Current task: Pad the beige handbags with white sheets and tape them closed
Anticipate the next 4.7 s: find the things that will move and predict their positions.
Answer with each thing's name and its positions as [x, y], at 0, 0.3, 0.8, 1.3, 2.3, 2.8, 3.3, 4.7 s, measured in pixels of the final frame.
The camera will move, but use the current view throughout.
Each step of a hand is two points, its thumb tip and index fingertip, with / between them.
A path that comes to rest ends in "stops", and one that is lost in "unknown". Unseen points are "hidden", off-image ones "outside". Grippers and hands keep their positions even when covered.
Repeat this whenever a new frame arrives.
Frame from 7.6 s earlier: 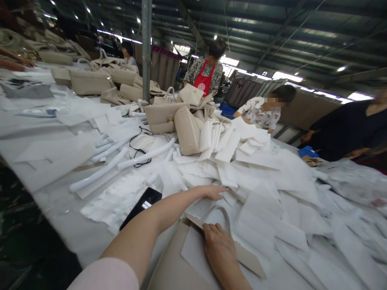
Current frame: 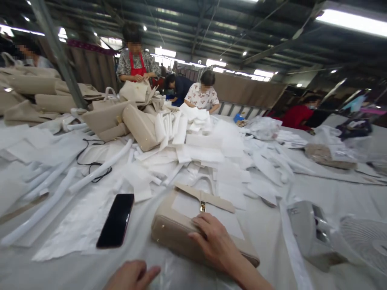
clear plastic strip: hidden hidden hidden hidden [161, 283] outside [181, 277] [181, 277]
clear plastic strip: hidden hidden hidden hidden [224, 287] outside outside outside
right hand: [195, 229]/[194, 222] [248, 205]/[244, 200] [234, 199]/[229, 192] [259, 236]/[247, 226] [230, 286]/[231, 287] outside unknown

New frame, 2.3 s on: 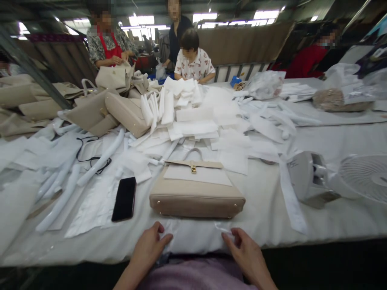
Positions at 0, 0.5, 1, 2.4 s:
clear plastic strip: [166, 238] [179, 253] [182, 231] [182, 231]
clear plastic strip: [224, 234] [221, 251] [228, 237] [228, 237]
left hand: [167, 232]/[162, 232] [182, 246]/[173, 258] unknown
right hand: [227, 232]/[230, 233] [222, 242]/[227, 255] unknown

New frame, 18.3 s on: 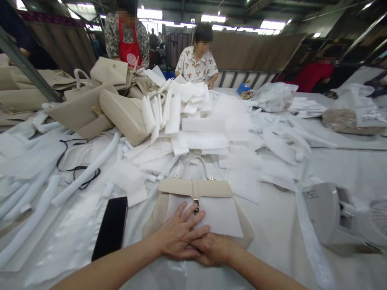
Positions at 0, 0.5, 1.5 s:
beige handbag with gold clasp: [197, 216] [198, 224] [196, 219]
left hand: [198, 257]/[208, 227] [200, 267]/[209, 230] [203, 259]/[211, 230]
right hand: [193, 256]/[181, 242] [237, 263]/[228, 247] [218, 262]/[210, 223]

